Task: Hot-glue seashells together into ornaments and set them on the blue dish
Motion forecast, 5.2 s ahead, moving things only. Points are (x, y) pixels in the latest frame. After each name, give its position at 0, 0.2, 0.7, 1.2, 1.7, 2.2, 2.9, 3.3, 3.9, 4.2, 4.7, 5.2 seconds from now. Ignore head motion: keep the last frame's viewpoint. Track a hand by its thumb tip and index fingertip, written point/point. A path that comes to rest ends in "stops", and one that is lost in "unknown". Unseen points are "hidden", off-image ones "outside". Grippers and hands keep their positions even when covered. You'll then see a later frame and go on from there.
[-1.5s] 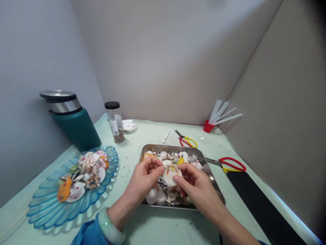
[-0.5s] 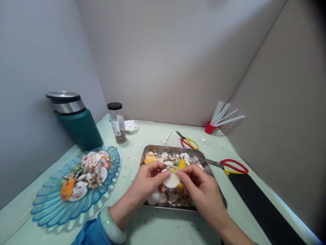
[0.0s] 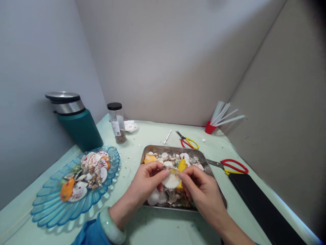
white scallop shell ornament: (171, 179) (172, 180) (172, 180) (171, 181) (172, 181) (173, 181) (175, 185) (172, 185) stops
left hand: (172, 170)/(166, 175) (172, 172)/(167, 176) (168, 165)/(168, 174) (167, 166)/(166, 176) (173, 171)/(171, 172) (172, 174)/(174, 174) (174, 180)/(176, 176) (173, 172)/(173, 175) (174, 173)/(171, 179) (176, 177)/(173, 174) (174, 174)/(173, 175) (174, 173)/(171, 177)
right hand: (180, 174)/(184, 184) (180, 175)/(185, 186) (181, 175)/(185, 186) (181, 176)/(183, 186) (182, 175)/(181, 180) (184, 180)/(179, 178) (184, 181)/(180, 181) (180, 181)/(178, 174) (180, 182)/(175, 177) (180, 180)/(176, 176) (181, 182)/(176, 178) (178, 182)/(175, 176)

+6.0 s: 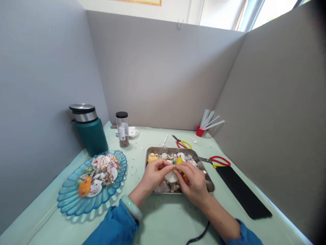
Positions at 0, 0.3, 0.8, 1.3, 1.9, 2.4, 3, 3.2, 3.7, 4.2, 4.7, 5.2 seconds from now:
white scallop shell ornament: (171, 176) (171, 177) (171, 177) (170, 174) (170, 177) (175, 170) stops
left hand: (175, 165)/(172, 170) (175, 167)/(174, 169) (173, 166)/(172, 170) (172, 163)/(171, 167) (172, 166)/(171, 168) (175, 162)/(174, 160) (176, 164)/(173, 165) (176, 164)/(173, 166) (174, 162)/(171, 163) (177, 163)/(176, 167) (177, 164)/(176, 167) (177, 164)/(175, 171)
right hand: (178, 172)/(175, 169) (177, 172)/(175, 169) (177, 173)/(174, 167) (173, 169)/(171, 164) (176, 170)/(174, 167) (180, 164)/(177, 162) (179, 167)/(176, 165) (179, 167)/(175, 166) (179, 166)/(177, 163) (180, 166)/(177, 164) (180, 167)/(178, 166) (180, 167)/(179, 169)

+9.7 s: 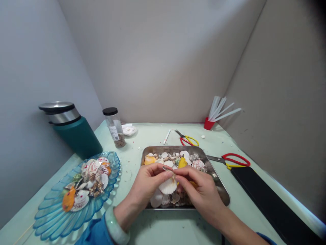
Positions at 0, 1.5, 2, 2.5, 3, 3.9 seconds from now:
white scallop shell ornament: (168, 184) (169, 179) (171, 175) (168, 178) stops
left hand: (174, 173)/(173, 172) (170, 166)/(169, 170) (174, 175)/(174, 163) (174, 171)/(172, 169) (174, 173)/(174, 170) (173, 171)/(172, 174)
right hand: (178, 177)/(173, 177) (180, 174)/(176, 174) (183, 171)/(178, 170) (182, 172)/(180, 178) (182, 173)/(179, 173) (179, 176)/(176, 180)

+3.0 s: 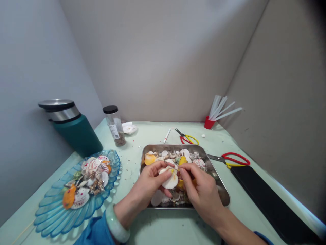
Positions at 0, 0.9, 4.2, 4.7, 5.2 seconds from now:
white scallop shell ornament: (170, 178) (168, 179) (163, 173) (164, 174) (165, 170)
left hand: (174, 171)/(175, 169) (174, 170)/(172, 172) (170, 175)/(168, 164) stops
right hand: (183, 171)/(179, 172) (180, 174)/(176, 178) unknown

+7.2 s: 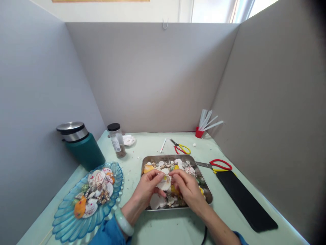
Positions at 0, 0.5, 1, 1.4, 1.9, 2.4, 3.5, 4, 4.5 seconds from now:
white scallop shell ornament: (164, 182) (160, 176) (160, 175) (157, 175) stops
yellow hot glue gun: (176, 169) (179, 180) (184, 180) (176, 186) (180, 185) stops
left hand: (164, 173)/(165, 177) (164, 175)/(161, 169) (163, 173)/(158, 172) stops
right hand: (176, 175)/(171, 178) (185, 186)/(182, 177) (177, 188)/(176, 183) (172, 194)/(174, 193) (173, 193)/(176, 193) (172, 195)/(175, 196) (173, 193)/(174, 191) (173, 193)/(172, 188) (173, 193)/(174, 192)

